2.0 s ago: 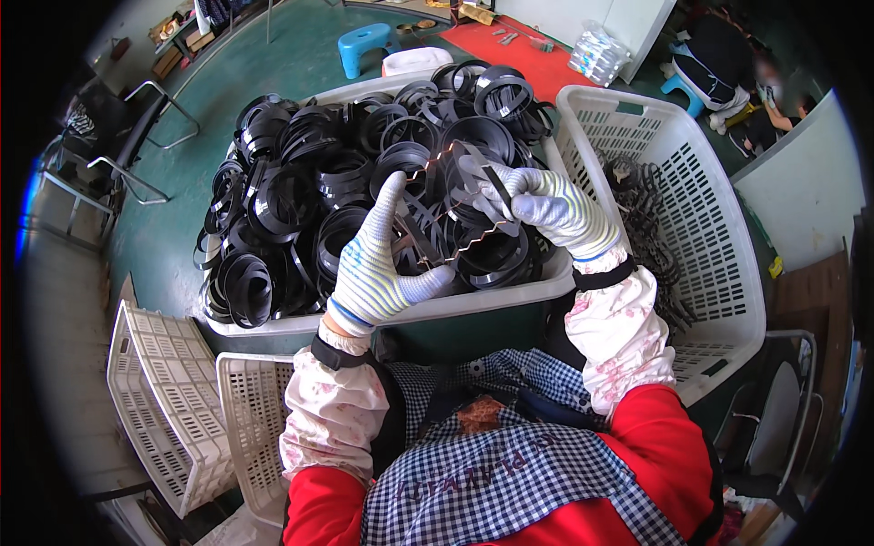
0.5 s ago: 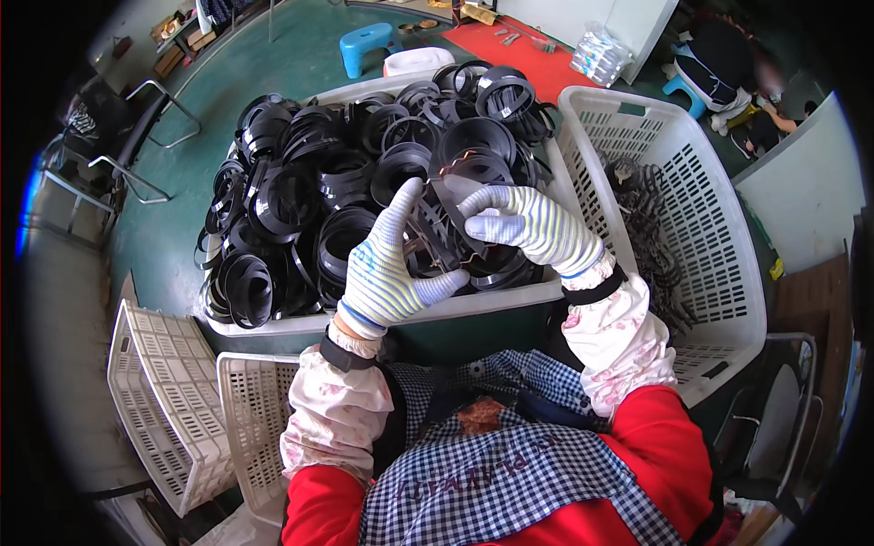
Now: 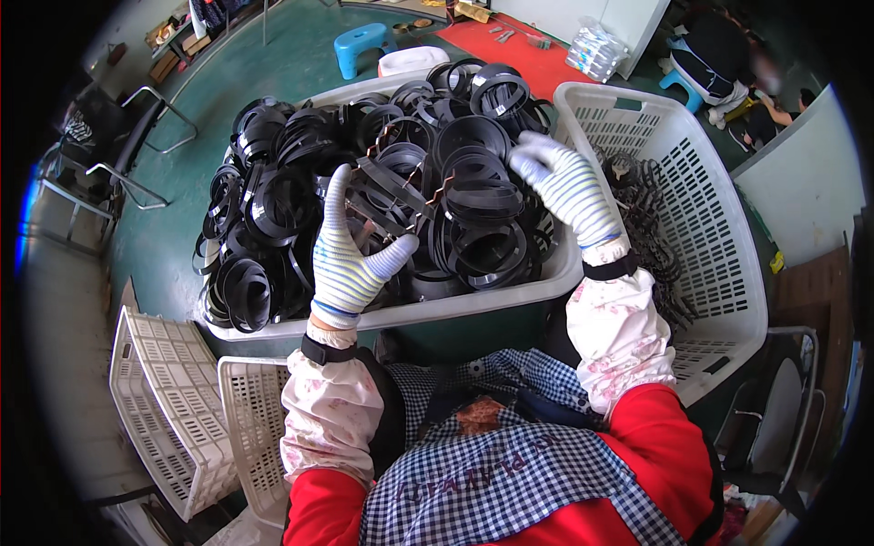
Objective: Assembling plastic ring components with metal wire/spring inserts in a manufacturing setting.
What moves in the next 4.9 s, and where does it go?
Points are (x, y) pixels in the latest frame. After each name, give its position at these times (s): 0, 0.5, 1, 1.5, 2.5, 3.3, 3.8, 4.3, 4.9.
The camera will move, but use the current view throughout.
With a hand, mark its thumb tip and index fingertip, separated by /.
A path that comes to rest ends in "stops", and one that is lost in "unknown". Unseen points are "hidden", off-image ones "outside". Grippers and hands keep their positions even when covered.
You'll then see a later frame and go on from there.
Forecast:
three-pronged wavy wire rack: (391, 199) (393, 200) (423, 214) (438, 225) (425, 211) (427, 211) (584, 167) hidden hidden
black plastic ring: (396, 179) (399, 179) (426, 199) (441, 219) (422, 207) (426, 207) hidden hidden hidden
black plastic ring: (482, 201) (476, 198) (488, 169) (471, 198) (450, 191) (455, 194) hidden hidden hidden
left hand: (411, 246)/(348, 168) (414, 246)/(349, 169) (433, 273)/(377, 179) (444, 281)/(404, 189) (427, 272)/(380, 177) (428, 276)/(385, 179) (425, 264)/(380, 177) (443, 256)/(415, 190) (416, 234)/(394, 190)
right hand: (510, 165)/(509, 152) (494, 205)/(501, 192) (504, 177)/(493, 169) (512, 193)/(490, 201) (488, 187)/(473, 161) (482, 196)/(474, 191) (651, 172)/(652, 170) (689, 271)/(692, 276) (596, 146)/(594, 132)

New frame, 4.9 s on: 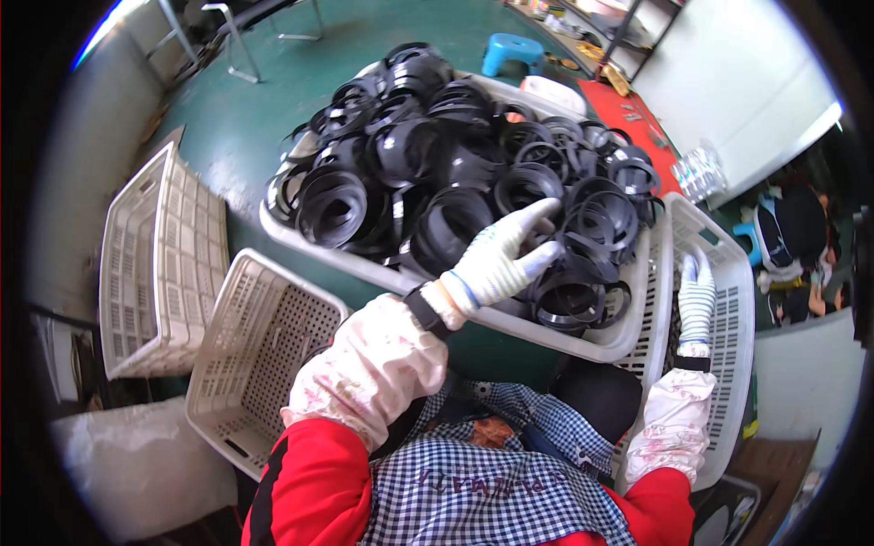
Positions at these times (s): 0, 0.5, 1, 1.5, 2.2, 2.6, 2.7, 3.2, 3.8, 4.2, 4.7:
three-pronged wavy wire rack: hidden hidden hidden hidden hidden (439, 150) (529, 139) (627, 239) (540, 261) (582, 232) (593, 240)
three-pronged wavy wire rack: hidden hidden hidden hidden hidden (439, 138) (528, 130) (537, 151) (550, 184) stops
left hand: (552, 252)/(551, 205) (602, 251)/(612, 208) (268, 317)/(256, 306) (312, 333)/(302, 325) (242, 216)/(256, 209) (429, 100)/(432, 90) (509, 136)/(512, 127) (621, 230)/(601, 161) (524, 178)/(539, 197) (579, 278)/(601, 264) (598, 261)/(597, 204)
right hand: (687, 263)/(690, 250) (633, 243)/(642, 220) (675, 243)/(677, 232) (651, 249)/(654, 238) (652, 235)/(653, 223) (619, 242)/(624, 230) (596, 229)/(595, 216) (633, 240)/(606, 238) (555, 275)/(547, 260) (599, 244)/(582, 241) (582, 254)/(587, 255)

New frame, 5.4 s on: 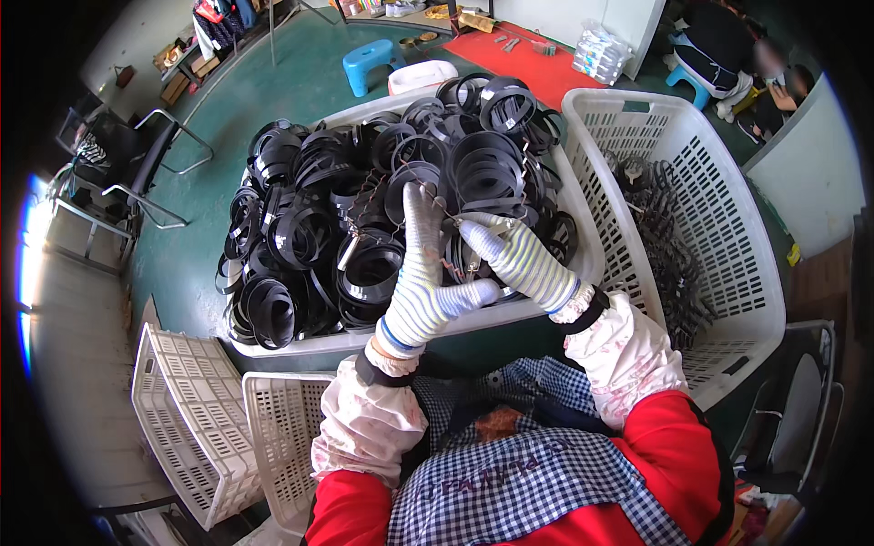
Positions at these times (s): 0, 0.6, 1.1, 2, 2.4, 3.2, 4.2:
three-pronged wavy wire rack: (451, 229) (400, 213) (444, 234) (438, 237) (437, 235) (446, 204) (426, 212)
black plastic ring: hidden (492, 193) (498, 179) (438, 202) (438, 195) (445, 219) (426, 234)
left hand: (492, 301)/(405, 183) (397, 246)/(335, 182) (472, 275)/(412, 191) (416, 237)/(407, 193) (382, 221)/(422, 214) (411, 225)/(413, 191) (393, 228)/(434, 210)
right hand: (466, 227)/(450, 225) (507, 209)/(510, 190) (533, 181)/(505, 165) (485, 273)/(482, 169) (479, 269)/(483, 172) (480, 235)/(485, 201) (464, 245)/(470, 206)

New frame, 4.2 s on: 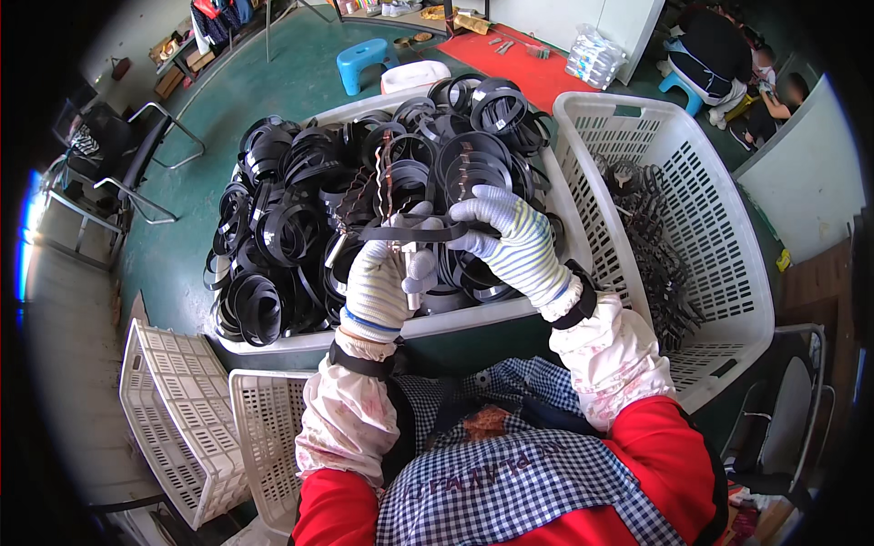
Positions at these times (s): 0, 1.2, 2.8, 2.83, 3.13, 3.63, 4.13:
three-pronged wavy wire rack: (414, 210) (413, 214) (451, 220) (450, 221) (444, 219) (452, 233) (442, 220)
black plastic ring: (414, 232) (405, 233) (433, 233) (432, 234) (428, 234) (440, 245) (432, 242)
black plastic ring: hidden hidden (480, 192) (479, 193) (474, 194) (471, 201) (463, 202)
left hand: (380, 226)/(422, 208) (402, 229)/(379, 196) (430, 247)/(417, 192) (429, 246)/(416, 192) (430, 247)/(416, 193) (449, 252)/(431, 196) (436, 241)/(408, 189)
right hand: (451, 244)/(458, 206) (493, 182)/(503, 173) (499, 181)/(495, 169) (499, 181)/(494, 170) (508, 181)/(491, 175) (482, 211)/(487, 151) (462, 270)/(480, 157)

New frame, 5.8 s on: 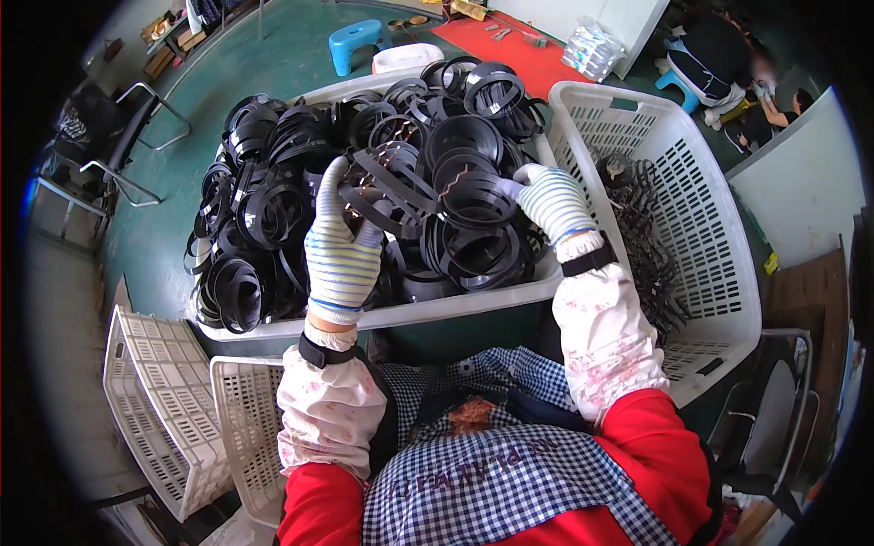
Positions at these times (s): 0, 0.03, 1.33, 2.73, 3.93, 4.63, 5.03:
three-pronged wavy wire rack: (391, 188) (393, 189) (435, 205) (431, 204) (424, 199) (660, 182) (710, 288)
black plastic ring: (381, 209) (384, 210) (415, 227) (411, 229) (401, 227) hidden hidden
black plastic ring: (396, 177) (399, 179) (439, 200) (440, 205) (424, 199) hidden hidden
black plastic ring: (479, 199) (480, 198) (478, 179) (478, 170) (455, 178) hidden hidden
left hand: (379, 209)/(341, 163) (382, 211)/(346, 164) (416, 229)/(391, 170) (424, 231)/(396, 175) (406, 221)/(372, 168) (403, 210)/(371, 156) (423, 195)/(398, 150)
right hand: (505, 185)/(524, 176) (502, 188)/(522, 177) (496, 170)/(505, 158) (468, 207)/(486, 159) (510, 180)/(501, 177) (711, 197)/(708, 199) (734, 299)/(728, 305)

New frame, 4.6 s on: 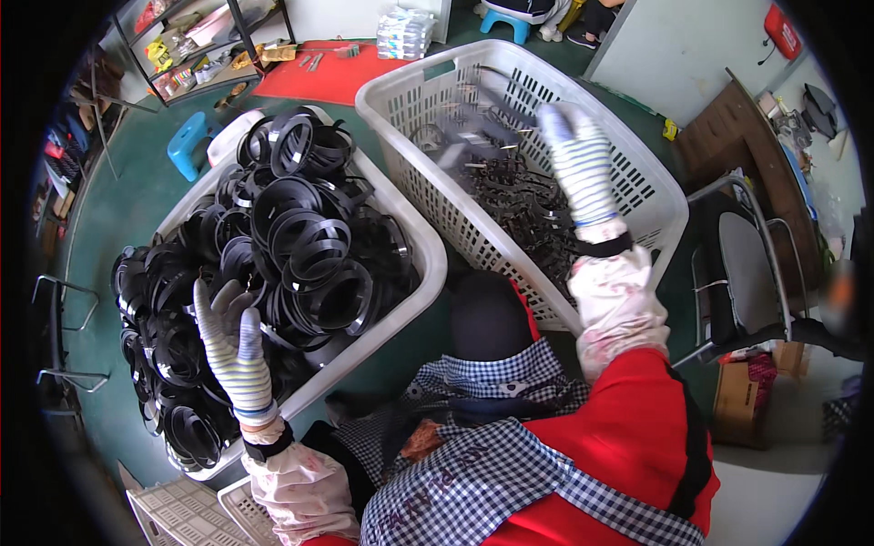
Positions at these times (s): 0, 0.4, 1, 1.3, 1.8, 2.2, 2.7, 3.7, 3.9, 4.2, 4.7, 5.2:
three-pronged wavy wire rack: (478, 130) (612, 187) hidden hidden hidden hidden hidden hidden hidden hidden hidden hidden
three-pronged wavy wire rack: (192, 332) (192, 332) (192, 332) (192, 332) (201, 316) (180, 316) (197, 333) (208, 337) (214, 353) (227, 308) (236, 277) (189, 333)
left hand: (246, 312)/(202, 281) (253, 290)/(218, 262) (204, 305)/(168, 291) (205, 318)/(199, 312) (242, 309)/(229, 301) (189, 308)/(196, 291) (205, 354)/(193, 271) (160, 329)/(180, 310) (170, 320)/(188, 314) (166, 331)/(173, 295) (185, 368)/(244, 379) (220, 401)/(166, 314)
right hand: (540, 112)/(542, 114) (641, 183)/(639, 192) (587, 165)/(590, 165) (418, 140)/(412, 131) (347, 221)/(373, 213) (330, 196)/(322, 184) (249, 304)/(250, 301) (254, 328)/(248, 321) (257, 338)/(249, 331) (257, 287)/(265, 290) (264, 232)/(267, 266) (255, 313)/(266, 295)

